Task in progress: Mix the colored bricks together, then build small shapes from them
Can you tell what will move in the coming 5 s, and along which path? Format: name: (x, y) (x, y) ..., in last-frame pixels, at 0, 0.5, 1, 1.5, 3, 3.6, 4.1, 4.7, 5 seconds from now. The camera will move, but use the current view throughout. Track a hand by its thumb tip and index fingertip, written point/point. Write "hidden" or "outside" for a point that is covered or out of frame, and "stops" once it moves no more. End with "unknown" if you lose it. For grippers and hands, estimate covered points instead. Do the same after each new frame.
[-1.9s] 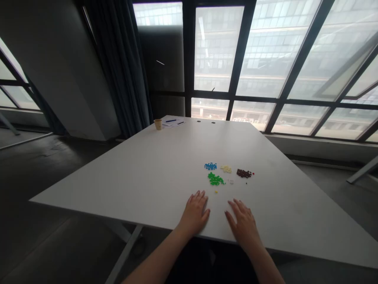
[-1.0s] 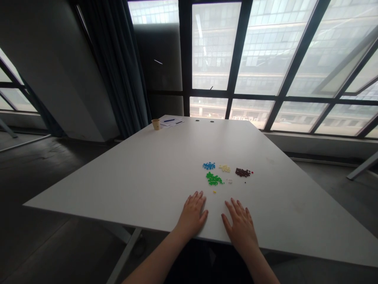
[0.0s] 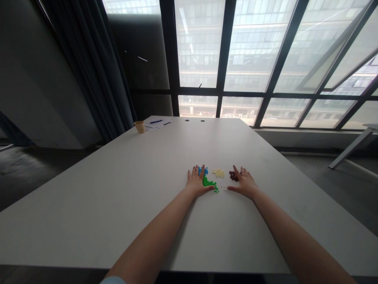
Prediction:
pile of small colored bricks: (216, 177) (214, 176) (213, 183) (210, 179) (168, 178) (169, 177) (174, 179) stops
left hand: (214, 187)/(203, 166) (211, 171)/(208, 163) (217, 193)/(214, 171) (209, 179)/(208, 171) (169, 177)/(162, 166) (175, 185)/(168, 167) (179, 184)/(178, 168) (171, 169)/(176, 166) (170, 167)/(174, 164)
right hand: (228, 187)/(234, 166) (217, 181)/(217, 165) (216, 199)/(216, 170) (209, 181)/(208, 170) (177, 168)/(176, 164) (174, 169)/(173, 165) (177, 169)/(174, 167) (185, 167)/(182, 163) (182, 171)/(179, 166)

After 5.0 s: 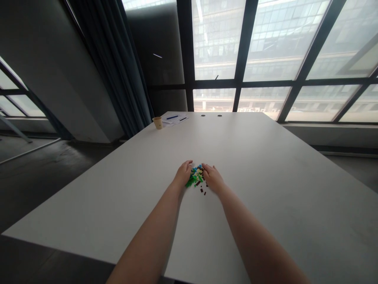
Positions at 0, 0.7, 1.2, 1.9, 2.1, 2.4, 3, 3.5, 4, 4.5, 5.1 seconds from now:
left hand: (192, 165)/(195, 162) (198, 169)/(201, 161) (203, 194)/(197, 166) (200, 182)/(204, 172) (197, 180)/(204, 173) (195, 177)/(203, 167) (199, 190)/(188, 169) (199, 177)/(201, 169) (191, 168)/(196, 166) (193, 168)/(193, 162) (195, 171)/(201, 164)
right hand: (205, 170)/(201, 164) (204, 170)/(198, 165) (205, 194)/(207, 173) (204, 185)/(204, 174) (204, 183)/(202, 174) (203, 179)/(201, 173) (205, 173)/(204, 165) (205, 175)/(199, 170) (210, 170)/(204, 166) (197, 174)/(195, 166) (202, 173)/(194, 168)

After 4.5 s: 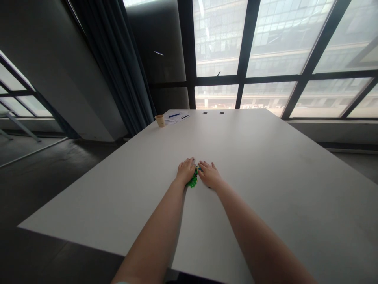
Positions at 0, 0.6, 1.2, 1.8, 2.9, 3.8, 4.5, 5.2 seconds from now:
left hand: (194, 165)/(195, 159) (197, 168)/(202, 161) (195, 187)/(192, 171) (196, 179)/(201, 175) (195, 178)/(198, 169) (200, 163)/(206, 164) (193, 166)/(195, 163) (201, 173)/(198, 164)
right hand: (198, 171)/(197, 164) (203, 170)/(195, 166) (209, 192)/(210, 172) (204, 180)/(202, 177) (201, 183)/(198, 173) (198, 184)/(200, 179) (204, 177)/(202, 167) (202, 176)/(203, 163)

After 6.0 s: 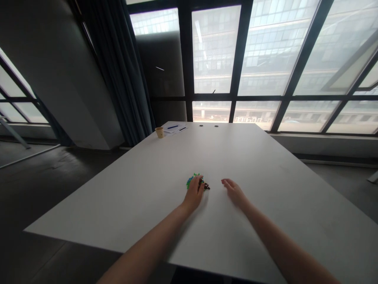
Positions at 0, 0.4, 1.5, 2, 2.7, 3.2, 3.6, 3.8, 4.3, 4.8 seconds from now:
left hand: (203, 185)/(204, 178) (232, 235)/(224, 212) (208, 187)/(212, 188) (206, 185)/(208, 186) (226, 179)/(225, 178) (226, 181)/(227, 179) (226, 180)/(225, 183) (231, 187)/(229, 191) (217, 181)/(220, 178) (206, 177)/(207, 177)
right hand: (225, 180)/(220, 180) (233, 231)/(238, 213) (240, 235)/(239, 213) (242, 237)/(239, 214) (230, 182)/(227, 178) (229, 179)/(228, 180) (231, 176)/(229, 176) (229, 175)/(228, 175) (232, 177)/(230, 176) (233, 177)/(230, 175)

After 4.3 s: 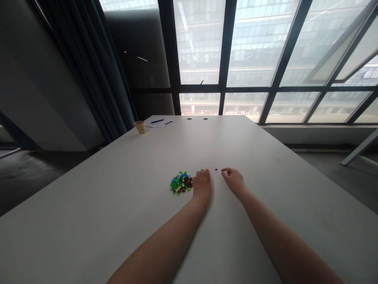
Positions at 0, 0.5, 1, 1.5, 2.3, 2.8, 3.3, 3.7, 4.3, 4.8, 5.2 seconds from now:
small green brick: hidden hidden hidden hidden hidden hidden (204, 169) (213, 169) (214, 171) (235, 169) (235, 169)
left hand: (207, 178)/(210, 174) (194, 175)/(195, 175) (196, 175)/(200, 175) (189, 175)/(189, 175) (188, 175)/(191, 174) (189, 173)/(193, 173) (201, 168)/(199, 170) (210, 172)/(205, 171) (208, 171)/(207, 171) (196, 178)/(196, 176) (194, 177)/(196, 177)
right hand: (223, 172)/(221, 171) (224, 172)/(221, 171) (225, 170)/(221, 169) (224, 170)/(221, 170) (223, 171)/(220, 171) (223, 170)/(219, 171) (221, 170)/(218, 169) (213, 174)/(211, 170) (214, 172)/(212, 171) (235, 170)/(235, 169) (236, 169)/(235, 170)

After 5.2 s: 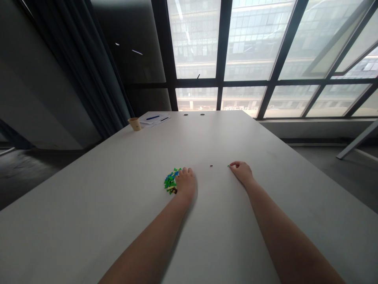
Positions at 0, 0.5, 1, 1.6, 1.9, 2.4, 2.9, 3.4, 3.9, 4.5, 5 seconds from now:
small dark brown brick: hidden hidden hidden (205, 170) (204, 169) (206, 170) (213, 169) stops
left hand: (188, 175)/(191, 174) (193, 175)/(195, 176) (199, 177)/(199, 177) (205, 171)/(206, 170) (204, 170)/(203, 169) (205, 170)/(204, 170) (201, 174)/(201, 167) (191, 177)/(192, 174) (186, 176)/(188, 176) (183, 178)/(186, 178) (182, 176)/(186, 173)
right hand: (231, 166)/(230, 166) (231, 164)/(230, 164) (231, 164)/(229, 164) (212, 169)/(208, 166) (209, 170)/(207, 167) (208, 170)/(205, 169) (214, 169)/(214, 170) (218, 170)/(215, 170) (223, 170)/(217, 169) (225, 175)/(222, 176) (222, 178)/(220, 181)

